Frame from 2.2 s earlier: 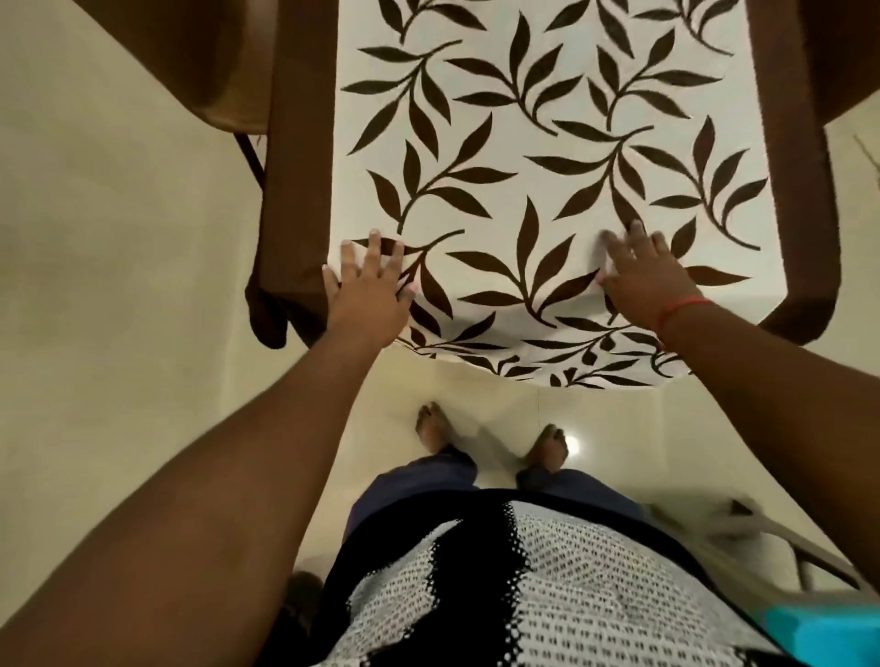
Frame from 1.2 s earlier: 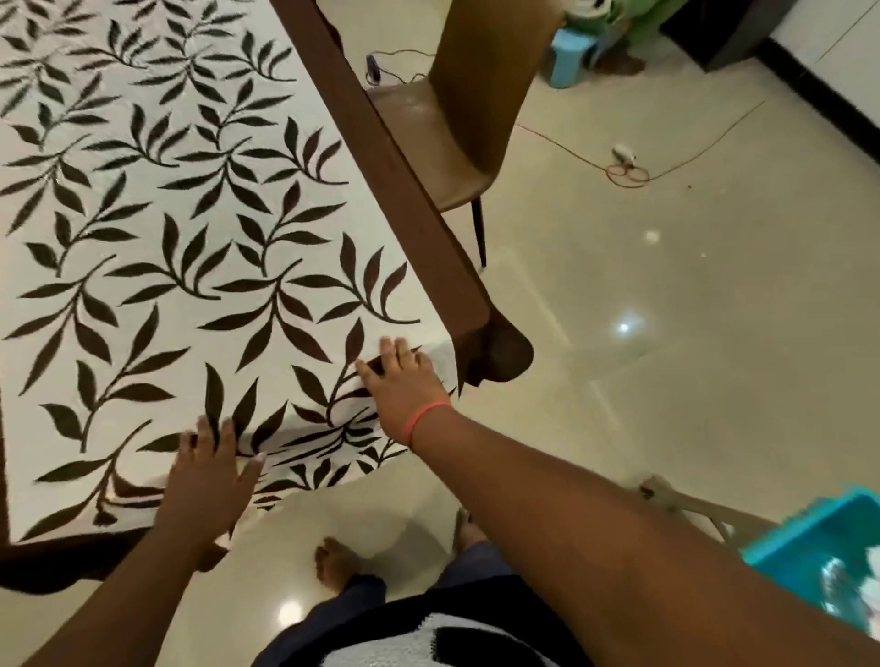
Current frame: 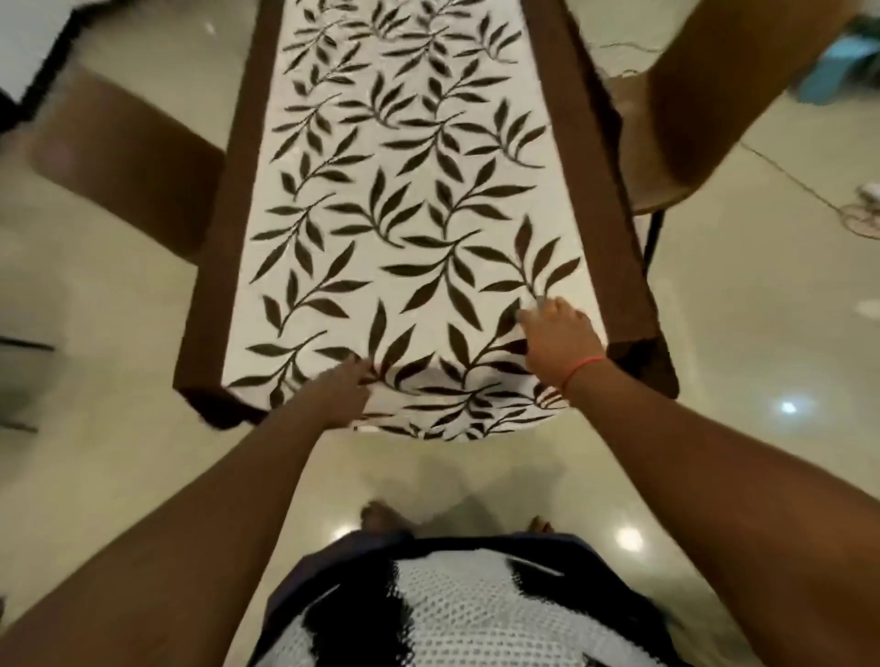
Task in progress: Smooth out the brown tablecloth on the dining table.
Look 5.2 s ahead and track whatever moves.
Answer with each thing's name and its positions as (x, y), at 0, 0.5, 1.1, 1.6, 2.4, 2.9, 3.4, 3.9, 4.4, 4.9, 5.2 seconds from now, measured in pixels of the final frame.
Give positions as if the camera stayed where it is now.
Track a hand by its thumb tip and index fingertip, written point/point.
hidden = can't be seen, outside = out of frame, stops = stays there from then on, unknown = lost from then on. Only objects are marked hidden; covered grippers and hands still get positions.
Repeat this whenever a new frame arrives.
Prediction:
left hand: (366, 389)/(367, 359) (205, 413)/(207, 382) (95, 378)/(93, 354) outside outside (1, 60)/(25, 59) outside outside outside outside outside
right hand: (536, 340)/(524, 318) (277, 363)/(276, 334) (160, 325)/(157, 308) (34, 299)/(39, 276) outside (41, 77)/(63, 67) (145, 8)/(168, 5) outside outside outside outside

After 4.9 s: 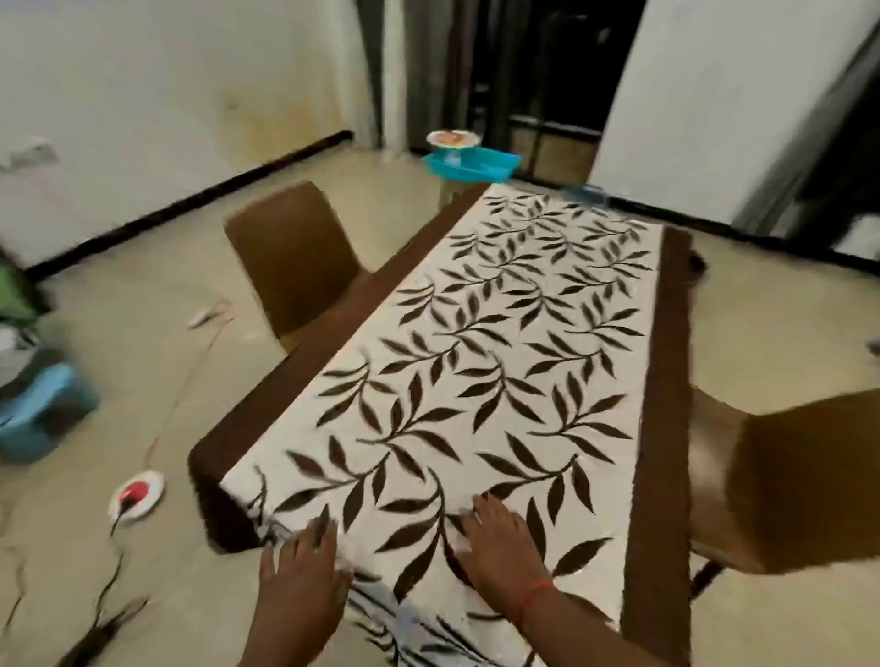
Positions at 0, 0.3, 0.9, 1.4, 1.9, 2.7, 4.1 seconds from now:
left hand: (352, 564)/(333, 526) (332, 587)/(344, 520) (337, 534)/(352, 488) (326, 543)/(334, 493) (218, 542)/(218, 493) outside (229, 136)/(235, 133)
right hand: (458, 542)/(462, 506) (455, 559)/(482, 516) (450, 561)/(480, 520) (447, 571)/(476, 528) (311, 530)/(341, 480) (6, 402)/(46, 367) (248, 147)/(274, 152)

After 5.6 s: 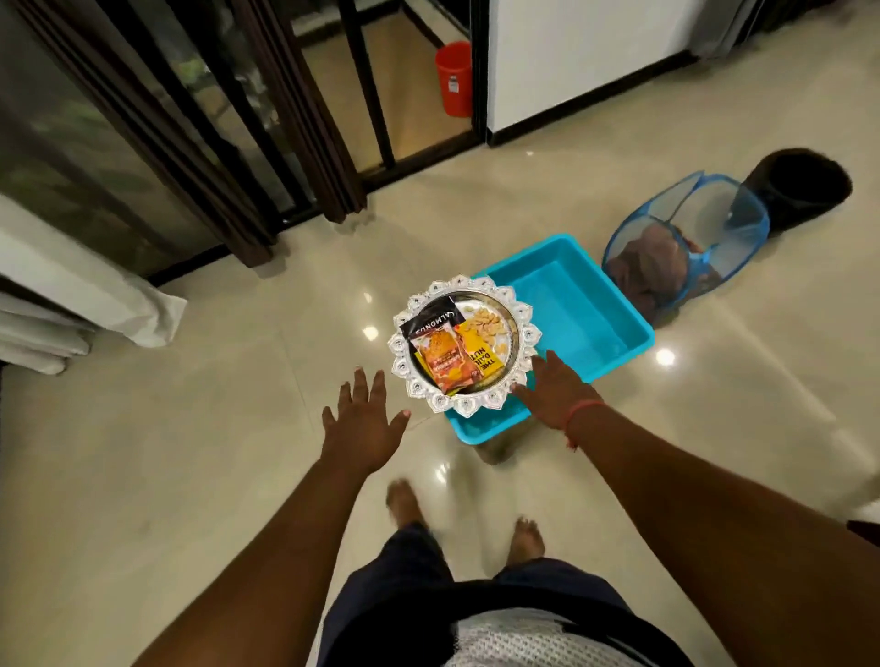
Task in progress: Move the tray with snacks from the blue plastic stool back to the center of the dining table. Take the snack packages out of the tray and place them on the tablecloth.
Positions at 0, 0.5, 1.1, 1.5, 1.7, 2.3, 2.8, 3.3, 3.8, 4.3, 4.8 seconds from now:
ornate silver pedestal tray: (465, 345) (462, 343) (466, 339) (561, 344) (699, 416) outside outside outside hidden hidden hidden
left hand: (405, 408)/(376, 371) (406, 324)/(384, 314) (407, 318)/(407, 313) (494, 296)/(495, 286) (616, 346)/(622, 332) outside outside outside unknown
right hand: (513, 382)/(531, 349) (503, 368)/(521, 363) (515, 372)/(541, 359) (632, 434)/(665, 393) (793, 550)/(850, 508) outside unknown

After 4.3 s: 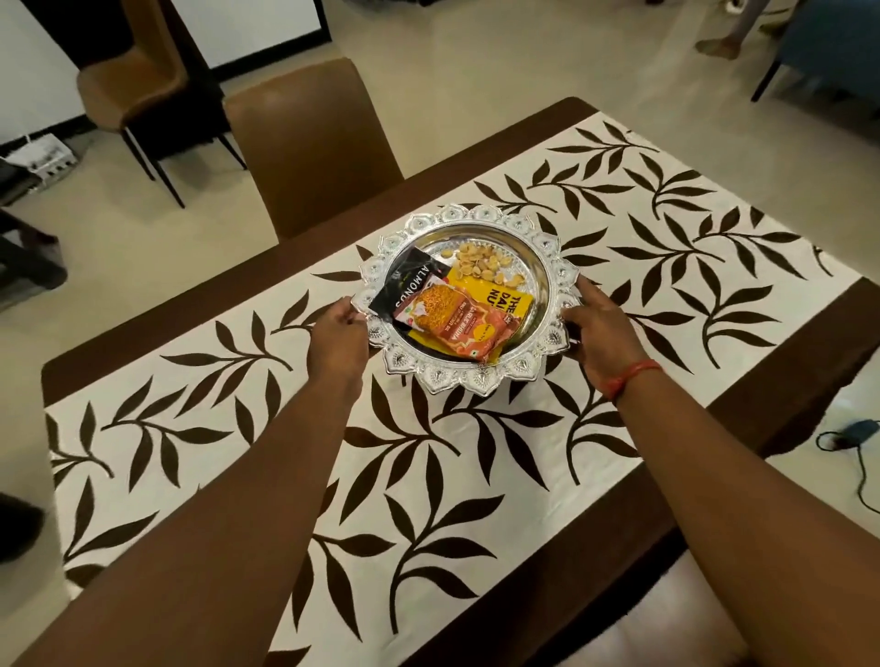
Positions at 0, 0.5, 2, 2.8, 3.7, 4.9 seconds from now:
orange snack packet: (455, 318) (439, 314) (364, 357) (341, 346) (226, 495) (262, 489)
yellow and black almonds packet: (454, 294) (454, 294) (445, 302) (392, 330) (266, 455) (316, 462)
left hand: (361, 321)/(360, 294) (378, 323)/(373, 294) (362, 346)/(350, 339) (382, 329)/(383, 332) (204, 465)/(230, 466) (246, 480)/(240, 474)
right hand: (559, 317)/(551, 268) (450, 328)/(476, 298) (447, 342)/(453, 321) (395, 385)/(387, 358) (332, 416)/(321, 406) (363, 450)/(362, 433)

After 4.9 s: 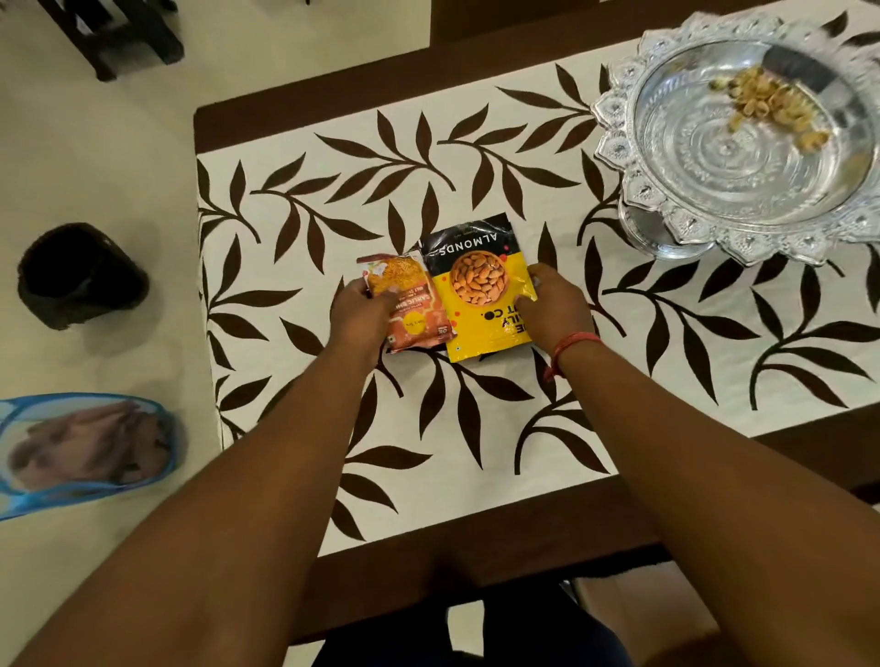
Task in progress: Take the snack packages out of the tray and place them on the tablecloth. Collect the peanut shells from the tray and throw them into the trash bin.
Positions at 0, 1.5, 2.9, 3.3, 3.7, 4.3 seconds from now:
orange snack packet: (408, 301) (402, 300) (434, 261) stops
yellow and black almonds packet: (481, 289) (479, 290) (520, 266) stops
bunch of peanut shells: (773, 106) (773, 106) (773, 106) (745, 80) (736, 74) (678, 120)
left hand: (396, 286)/(385, 280) (386, 290)/(376, 296) (748, 125)/(729, 82) (693, 76)/(675, 100) (673, 66)/(710, 106) (662, 81)/(720, 80)
right hand: (522, 296)/(521, 280) (520, 300)/(536, 279) (760, 110)/(769, 71) (752, 113)/(734, 77) (743, 74)/(720, 69) (740, 130)/(747, 100)

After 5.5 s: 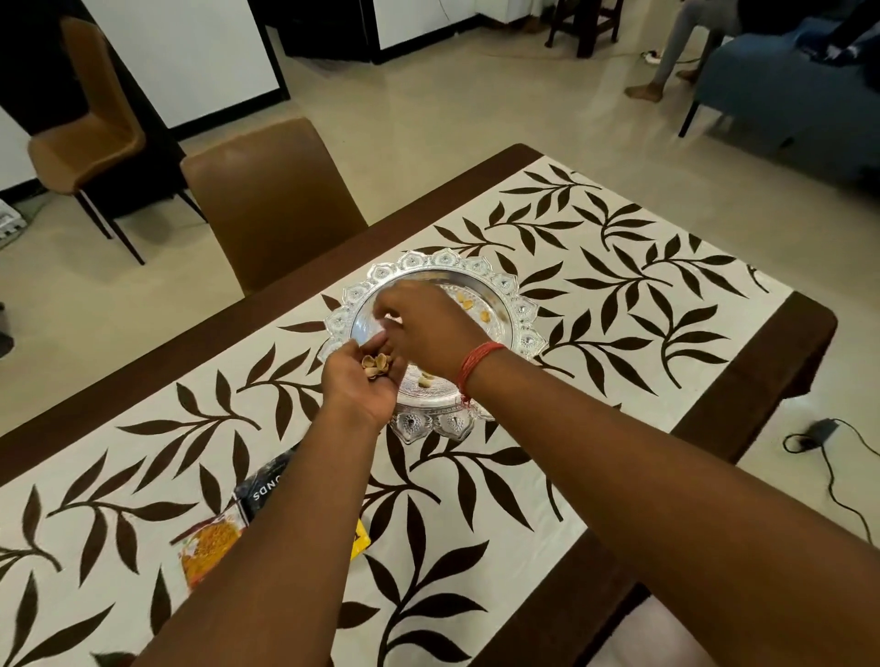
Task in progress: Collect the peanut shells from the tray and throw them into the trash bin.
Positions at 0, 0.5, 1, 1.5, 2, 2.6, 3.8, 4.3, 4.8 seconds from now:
bunch of peanut shells: (375, 364) (371, 368) (376, 369) (357, 382) (353, 393) (347, 396) (340, 408) (338, 421) (332, 437)
left hand: (358, 342)/(384, 335) (352, 345)/(389, 339) (355, 345)/(394, 339) (339, 356)/(376, 345) (335, 365)/(373, 357) (336, 368)/(362, 362) (329, 380)/(353, 371) (325, 392)/(352, 381) (316, 410)/(346, 400)
right hand: (391, 319)/(381, 316) (451, 345)/(437, 333) (397, 326)/(387, 327) (431, 381)/(407, 372) (406, 351)/(396, 350) (457, 327)/(461, 315) (423, 384)/(414, 366) (412, 389)/(411, 381) (392, 401)/(388, 396)

